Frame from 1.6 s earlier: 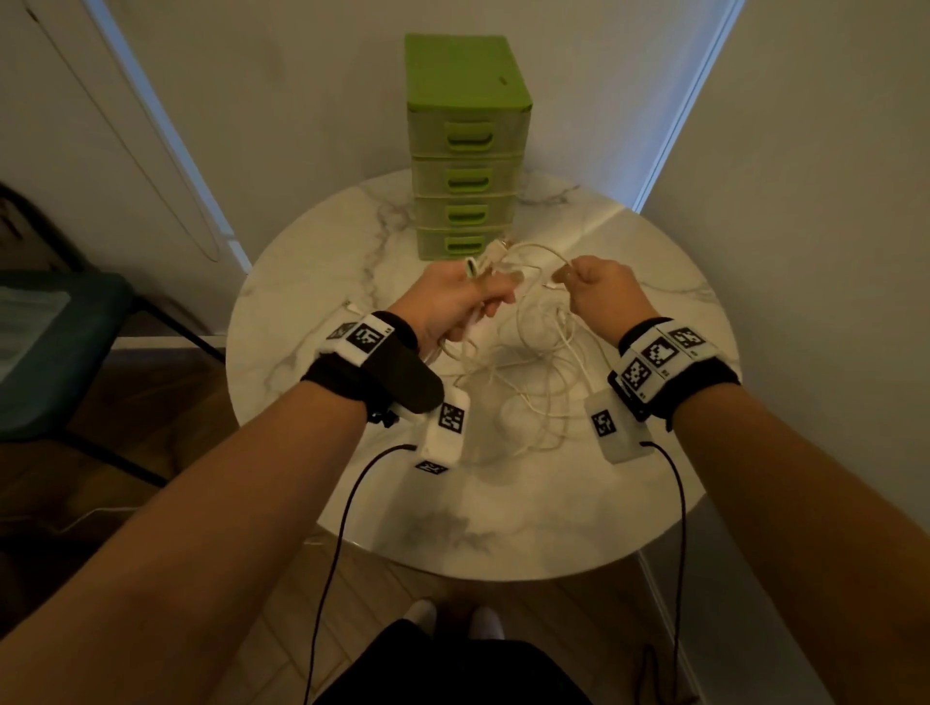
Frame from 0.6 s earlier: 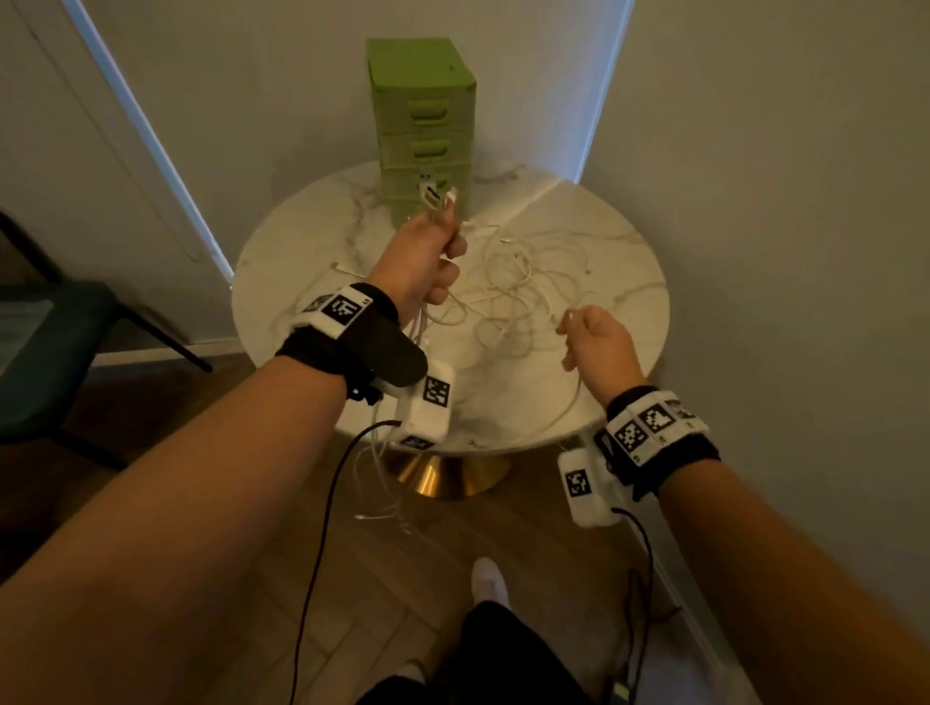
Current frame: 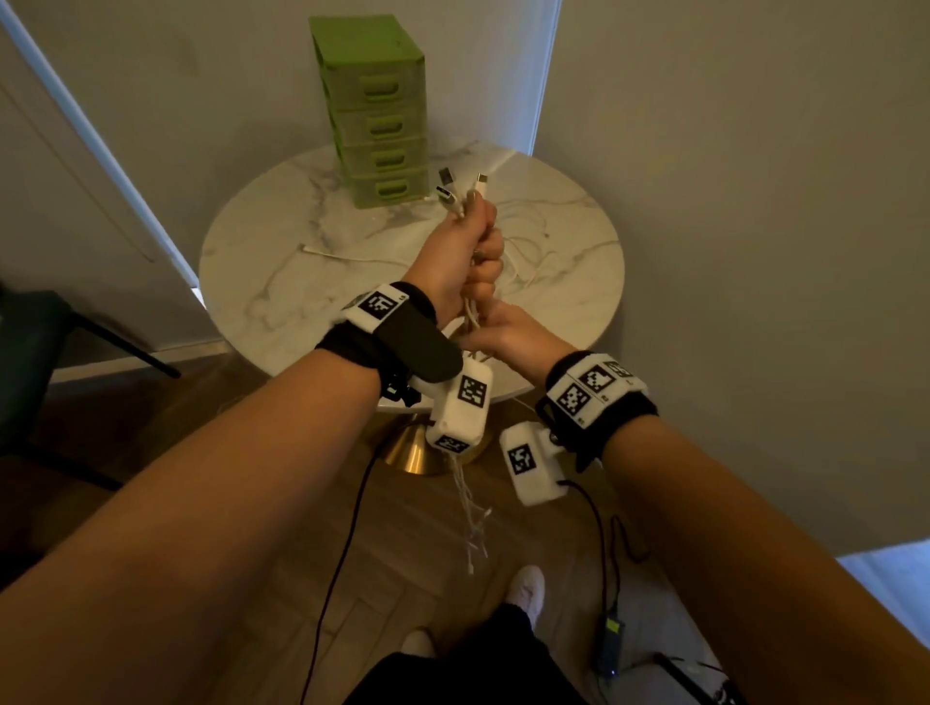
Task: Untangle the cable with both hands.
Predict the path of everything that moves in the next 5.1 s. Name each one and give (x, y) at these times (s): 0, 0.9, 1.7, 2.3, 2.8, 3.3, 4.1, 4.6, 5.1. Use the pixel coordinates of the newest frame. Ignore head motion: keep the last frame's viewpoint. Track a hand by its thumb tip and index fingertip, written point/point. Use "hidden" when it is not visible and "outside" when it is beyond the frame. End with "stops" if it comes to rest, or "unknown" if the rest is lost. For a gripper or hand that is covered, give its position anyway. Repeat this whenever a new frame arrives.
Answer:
bundle of white USB cables: (465, 211) (351, 195) (338, 174) (401, 133) (412, 90) (465, 132) (373, 82) (426, 115) (341, 52)
white charging cable: (356, 259) (356, 259) (353, 170) (418, 79) (482, 86) (496, 51) (449, 50) (453, 50) (443, 54)
left hand: (479, 193)/(482, 230) (352, 181)/(372, 197) (343, 163)/(353, 181) (418, 124)/(424, 142) (423, 88)/(433, 103) (490, 143)/(478, 153) (397, 88)/(405, 95) (447, 127)/(449, 129) (361, 52)/(366, 47)
right hand: (450, 349)/(437, 320) (481, 239)/(462, 241) (379, 220)/(373, 226) (449, 195)/(438, 183) (490, 192)/(490, 207) (491, 147)/(487, 148) (476, 156)/(476, 167) (463, 146)/(464, 160) (488, 204)/(490, 212)

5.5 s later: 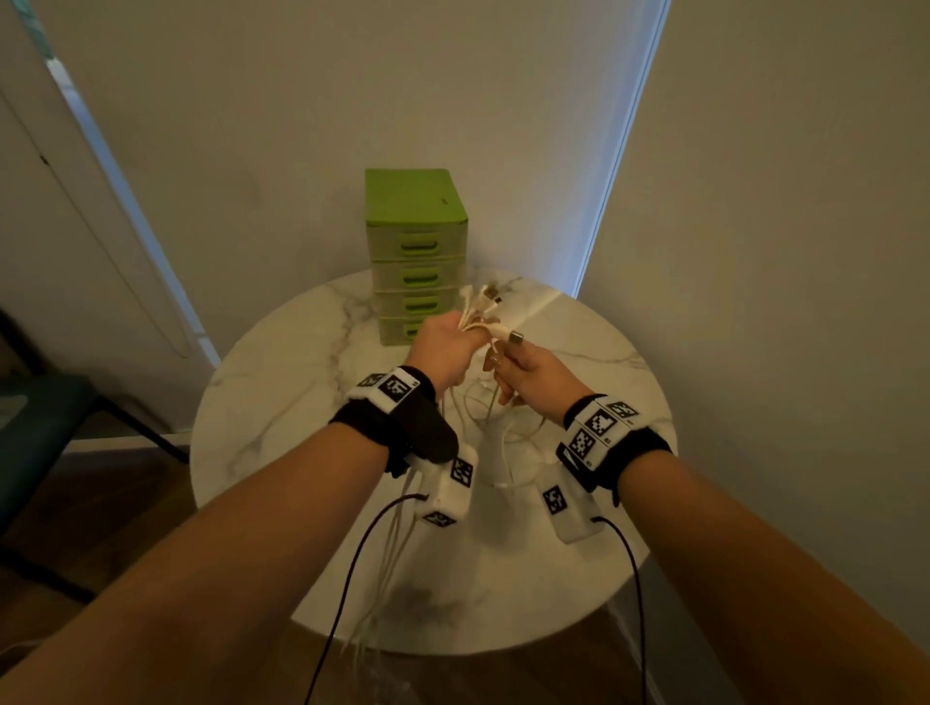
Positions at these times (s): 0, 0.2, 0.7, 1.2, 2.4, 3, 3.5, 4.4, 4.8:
bundle of white USB cables: (475, 314) (402, 255) (431, 300) (377, 302) (313, 374) (400, 370) (397, 332) (389, 325) (437, 318)
white charging cable: (494, 371) (489, 350) (472, 397) (438, 421) hidden hidden hidden hidden hidden
white charging cable: hidden hidden hidden hidden (503, 480) (503, 480) (503, 480) (459, 363) (449, 348)
left hand: (489, 327)/(492, 333) (426, 260)/(424, 257) (452, 306)/(454, 304) (393, 302)/(405, 323) (325, 345)/(335, 412) (412, 361)/(422, 395) (405, 319)/(417, 354) (401, 320)/(401, 342) (452, 324)/(459, 327)
right hand: (492, 356)/(489, 370) (522, 403)/(524, 418) (476, 380)/(463, 352) (429, 416)/(433, 424) (487, 604)/(462, 587) (533, 534)/(525, 524) (564, 415)/(549, 416) (459, 349)/(454, 356) (457, 339)/(445, 341)

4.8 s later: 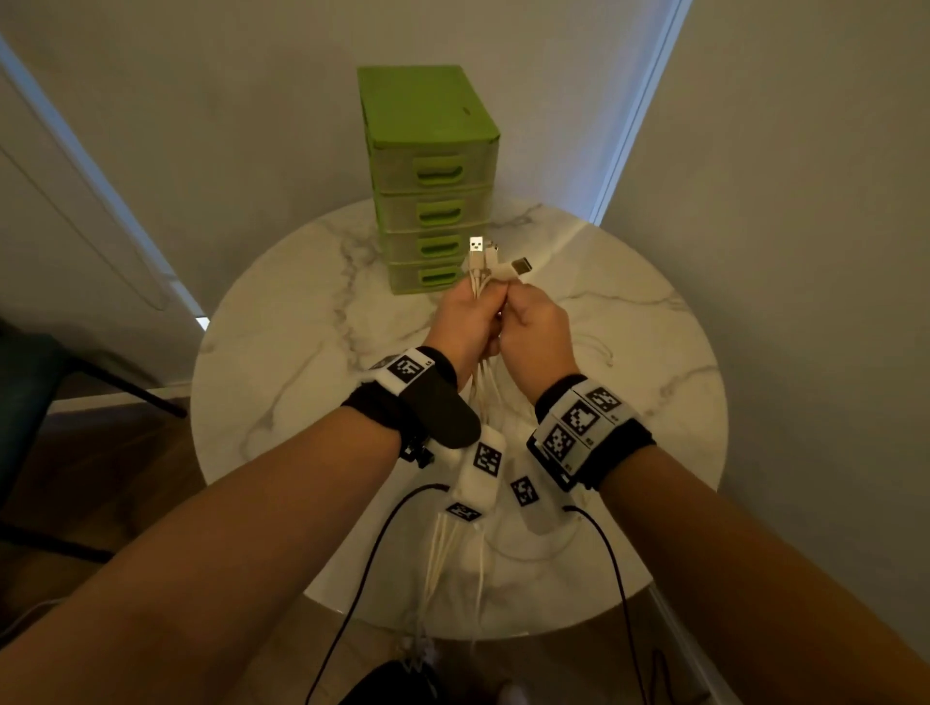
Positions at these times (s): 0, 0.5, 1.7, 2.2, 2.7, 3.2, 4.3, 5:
bundle of white USB cables: (484, 273) (434, 194) (467, 253) (411, 206) (445, 221) (335, 146) (460, 279) (497, 554)
white charging cable: (503, 313) (531, 338) (532, 248) (522, 284) (539, 288) (504, 280) (558, 511) outside
left hand: (502, 280)/(513, 285) (445, 200)/(459, 225) (484, 261)/(483, 276) (439, 218)/(446, 216) (469, 233)/(471, 236) (371, 160)/(376, 158) (482, 284)/(485, 313) (493, 565)/(510, 604)
right hand: (509, 299)/(491, 301) (551, 337)/(545, 363) (541, 256)/(534, 285) (541, 292)/(543, 323) (557, 301)/(559, 328) (565, 345)/(569, 365) (597, 566)/(576, 568) outside

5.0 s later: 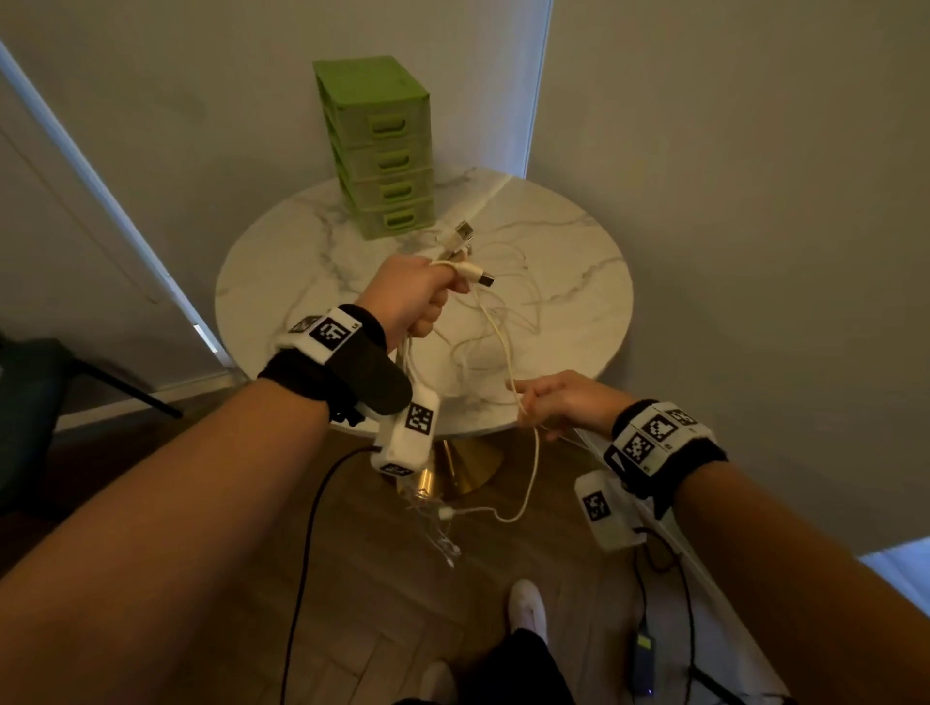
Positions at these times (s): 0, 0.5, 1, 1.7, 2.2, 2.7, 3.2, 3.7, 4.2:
bundle of white USB cables: (455, 262) (443, 286) (417, 253) (441, 246) (471, 211) (519, 181) (478, 155) (475, 156) (389, 120)
white charging cable: (513, 378) (494, 384) (529, 443) hidden hidden hidden hidden hidden hidden
white charging cable: hidden hidden (487, 340) (487, 340) (556, 295) (593, 179) (576, 157) (532, 132) (540, 133)
left hand: (455, 277)/(466, 286) (443, 305)/(458, 322) (419, 277)/(410, 278) (463, 258)/(437, 275) (480, 221)/(490, 232) (530, 173)/(542, 187) (490, 149)/(508, 164) (500, 155)/(494, 184) (429, 142)/(417, 137)
right hand: (518, 421)/(521, 421) (494, 384)/(466, 352) (529, 412)/(527, 432) (525, 375)/(545, 391) (538, 323)/(538, 333) (534, 194)/(541, 190) (538, 212)/(545, 206) (506, 176)/(510, 187) (535, 199)/(536, 205)

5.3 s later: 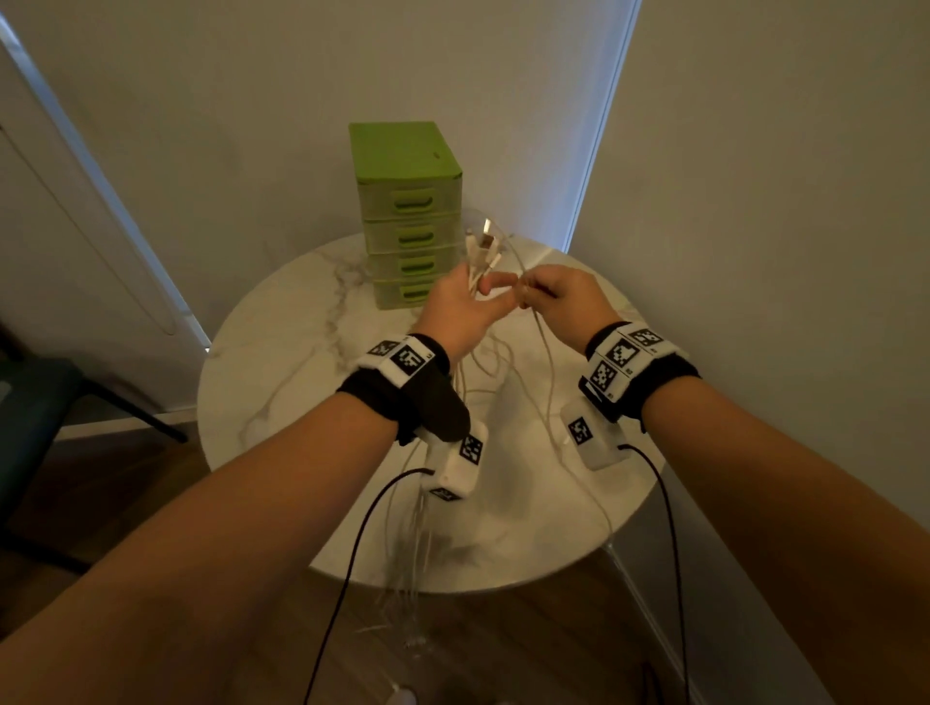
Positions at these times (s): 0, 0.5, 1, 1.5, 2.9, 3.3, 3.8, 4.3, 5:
bundle of white USB cables: (480, 259) (360, 179) (407, 220) (507, 300) (438, 456) (384, 417) (361, 382) (393, 405) (420, 387)
white charging cable: (541, 331) (493, 285) (515, 289) (566, 299) (608, 618) (575, 693) outside (478, 641) hidden
left hand: (525, 287)/(503, 280) (404, 205)/(389, 199) (438, 243)/(431, 242) (539, 352)/(506, 330) (474, 521)/(423, 503) (428, 415)/(403, 453) (381, 369)/(372, 430) (410, 387)/(403, 452) (429, 385)/(437, 423)
right hand: (521, 288)/(515, 298) (551, 355)/(553, 369) (552, 343)/(543, 354) (552, 302)/(547, 289) (584, 460)/(557, 474) (505, 607)/(500, 627) (550, 575)/(545, 552) (458, 591)/(446, 580) (550, 455)/(581, 462)

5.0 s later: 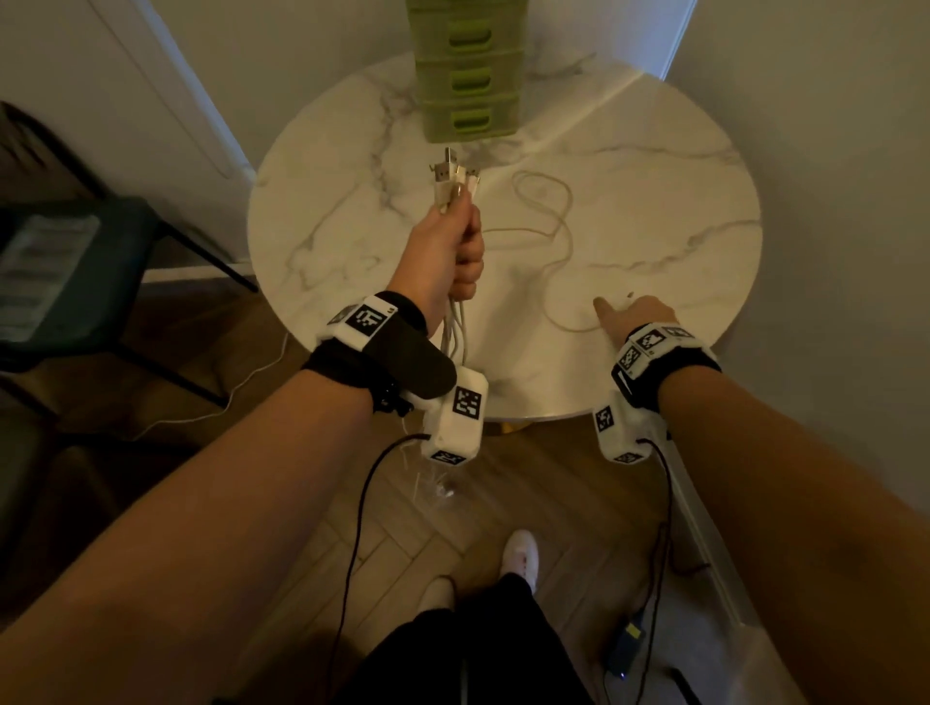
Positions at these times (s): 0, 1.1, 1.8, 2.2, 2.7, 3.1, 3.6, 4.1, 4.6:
bundle of white USB cables: (452, 186) (538, 203) (428, 128) (537, 245) (411, 131) (412, 141) (367, 115) (413, 167) (422, 154)
white charging cable: (559, 247) (548, 283) (587, 297) (637, 300) (565, 373) (569, 405) (507, 409) (613, 376) (597, 316)
left hand: (462, 188)/(468, 229) (557, 212)/(570, 228) (454, 155)/(463, 170) (571, 266)/(537, 295) (456, 142)/(448, 172) (435, 130)/(436, 183) (387, 94)/(394, 159) (437, 160)/(430, 225) (448, 152)/(445, 213)
right hand: (596, 301)/(629, 315) (557, 226)/(564, 232) (599, 303)/(604, 341) (589, 266)/(581, 288) (584, 468)/(580, 485) (584, 416)/(599, 412) (490, 463)/(483, 476) (541, 438)/(540, 457) (574, 379)/(559, 397)

